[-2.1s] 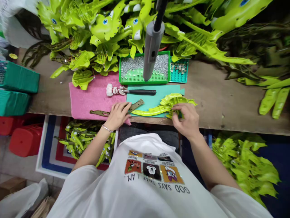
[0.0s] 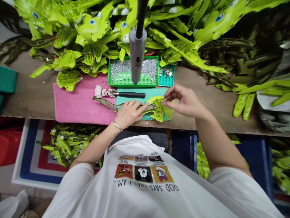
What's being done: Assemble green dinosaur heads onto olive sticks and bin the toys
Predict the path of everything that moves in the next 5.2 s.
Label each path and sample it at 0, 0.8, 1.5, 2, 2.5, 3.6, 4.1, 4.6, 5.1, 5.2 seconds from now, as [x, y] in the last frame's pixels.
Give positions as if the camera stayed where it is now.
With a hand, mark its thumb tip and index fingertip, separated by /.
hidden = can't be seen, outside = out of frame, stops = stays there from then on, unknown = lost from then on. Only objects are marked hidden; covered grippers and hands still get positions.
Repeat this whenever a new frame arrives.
green dinosaur head half, hollow side up: [158, 107] [157, 105] [151, 105] [151, 105] [148, 108] [151, 105] [150, 105] [149, 105] [150, 107] [150, 108]
short curved olive strip: [117, 108] [114, 108] [112, 108] [112, 110] stops
small flashing LED module: hidden [168, 72] [155, 112] [141, 119] [146, 121] [148, 116] [149, 115] [148, 114] [147, 117] [147, 117]
left hand: [141, 114]/[147, 104] [137, 112]/[143, 102] [138, 113]/[144, 103] [136, 116]/[141, 106] [138, 122]/[138, 115] [143, 113]/[144, 115] [140, 115]/[143, 114] [139, 119]/[145, 116] [140, 122]/[147, 119] [139, 122]/[147, 120]
right hand: [162, 101]/[164, 96] [167, 77]/[165, 73] [153, 114]/[157, 108] [147, 121]/[141, 120] [148, 121]/[146, 123] [148, 116]/[148, 115] [148, 116]/[148, 114] [148, 116]/[147, 112] [154, 123]/[149, 121] [153, 123]/[149, 121]

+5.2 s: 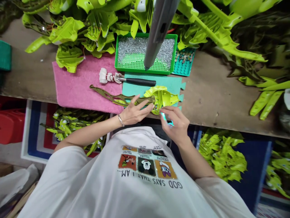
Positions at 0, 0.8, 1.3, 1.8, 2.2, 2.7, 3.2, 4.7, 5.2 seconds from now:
green dinosaur head half, hollow side up: [160, 97] [160, 98] [160, 98] [160, 98] [160, 98] [160, 98] [160, 99] [155, 94] [158, 95]
short curved olive strip: [117, 99] [118, 98] [118, 98] [118, 99] [118, 98] [118, 98] [119, 97] [114, 93] [117, 94]
green dinosaur head half with blue eye: [248, 5] [248, 5] [248, 5] [248, 5] [248, 5] [248, 5] [248, 5] [248, 5] [237, 46]
left hand: [146, 112]/[155, 111] [146, 114]/[153, 113] [148, 119]/[153, 113] [148, 121]/[154, 113] [149, 123]/[155, 112] [150, 122]/[155, 112] [150, 119]/[156, 112] [151, 116]/[154, 107] [147, 117]/[154, 108]
right hand: [162, 114]/[158, 112] [162, 117]/[160, 119] [162, 113]/[163, 114] [160, 112]/[160, 113] [160, 111]/[165, 112] unknown

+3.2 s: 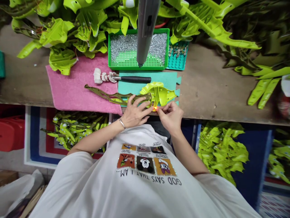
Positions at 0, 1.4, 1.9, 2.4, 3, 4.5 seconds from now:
green dinosaur head half, hollow side up: [157, 95] [151, 91] [154, 92] [155, 92] hidden hidden
short curved olive strip: [115, 97] [110, 93] [113, 94] [114, 94] [109, 94] [104, 94]
green dinosaur head half with blue eye: outside outside [231, 36] [221, 79] [154, 91] [152, 93]
left hand: [148, 116]/[153, 109] [148, 114]/[151, 104] [145, 115]/[151, 105] [144, 114]/[152, 106] [143, 113]/[150, 106] [136, 100]/[136, 94]

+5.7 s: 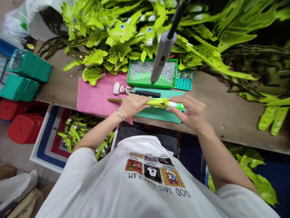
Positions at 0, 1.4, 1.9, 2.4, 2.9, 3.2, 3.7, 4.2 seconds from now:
short curved olive strip: [117, 101] [121, 105] [122, 105] [124, 98] [122, 98] [125, 99] [127, 100] [122, 100]
green dinosaur head half with blue eye: [161, 103] [161, 113] [162, 112] [158, 108] [157, 109] [159, 109] [161, 105] [160, 108]
long olive openwork stick: hidden hidden hidden hidden hidden [230, 95] [270, 144] [239, 118]
left hand: [147, 107]/[149, 98] [152, 117]/[154, 104] [152, 115]/[153, 105] [152, 117]/[154, 97] [156, 125]/[158, 100] [162, 126]/[161, 100] [181, 125]/[181, 117] [165, 127]/[164, 101]
right hand: [168, 109]/[168, 102] [178, 97]/[176, 99] [177, 97]/[175, 99] [223, 86]/[226, 82] [224, 81]/[223, 84] [220, 100]/[219, 91] [214, 130]/[202, 116] [202, 113]/[201, 111]

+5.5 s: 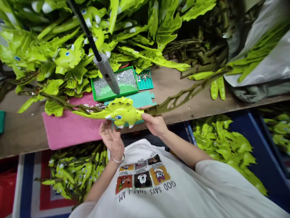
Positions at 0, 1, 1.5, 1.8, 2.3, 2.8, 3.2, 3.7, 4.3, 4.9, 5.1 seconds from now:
short curved olive strip: [75, 108] [63, 99] [64, 95] [58, 98] [60, 97] [61, 99] [62, 99] [65, 100] [51, 110] [55, 109] [54, 110]
green dinosaur head half with blue eye: [123, 113] [109, 116] [110, 116] [109, 118] [108, 117] [108, 117] [108, 117] [110, 119] [106, 122] stops
long olive openwork stick: [184, 97] [157, 112] [159, 114] [156, 115] [153, 115] [153, 115] [152, 116] [154, 120] [148, 117] [146, 121] [145, 120]
green leaf-shaped piece: hidden hidden [188, 97] [188, 97] [188, 97] [188, 97] [188, 97] [188, 97] [180, 95] stops
green leaf-shaped piece: hidden hidden hidden hidden hidden hidden [204, 56] [165, 84] stops
left hand: [120, 131]/[105, 119] [109, 121]/[107, 115] [110, 121]/[108, 114] [108, 123]/[106, 117] [109, 122]/[106, 117] [108, 121]/[105, 117] [108, 121]/[105, 117] [111, 124]/[107, 118] [111, 129]/[108, 123] stops
right hand: [140, 116]/[140, 111] [184, 63]/[198, 53] [175, 72]/[179, 66] [196, 56]/[195, 56] [197, 61]/[193, 60] [198, 52]/[202, 47] [203, 65]/[202, 65] [182, 94]/[177, 89] [178, 99]/[176, 94] [166, 104]/[159, 97] [165, 100]/[156, 92]

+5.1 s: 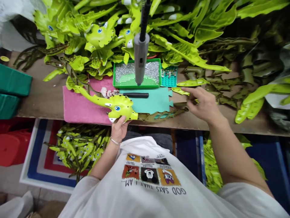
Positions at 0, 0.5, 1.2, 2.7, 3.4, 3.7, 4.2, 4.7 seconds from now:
short curved olive strip: [78, 83] [80, 85] [77, 86] [60, 83] [85, 89] [87, 91] [87, 90] [84, 93]
green dinosaur head half with blue eye: [121, 108] [121, 108] [121, 108] [116, 113] [116, 107] [115, 106] stops
long olive openwork stick: [162, 116] [161, 113] [161, 113] [158, 118] [156, 111] [157, 110] [169, 108] [167, 106]
short olive grip sleeve: [180, 105] [183, 99] [142, 115] [142, 119] hidden hidden hidden hidden
green leaf-shaped piece: [205, 100] [205, 100] [205, 100] [205, 100] [205, 100] [195, 99] [164, 116] [161, 116]
left hand: [125, 115]/[121, 108] [126, 114]/[120, 107] [127, 115]/[124, 108] [130, 120]/[126, 114] [142, 125]/[148, 118] [140, 117]/[143, 109] [145, 120]/[145, 107] [142, 117]/[141, 110]
right hand: [187, 100]/[179, 90] [178, 102]/[180, 99] [137, 119]/[137, 113] [137, 124]/[134, 114] [144, 108]/[141, 107] [203, 101]/[196, 96] [164, 111]/[162, 110] [156, 121]/[158, 111]

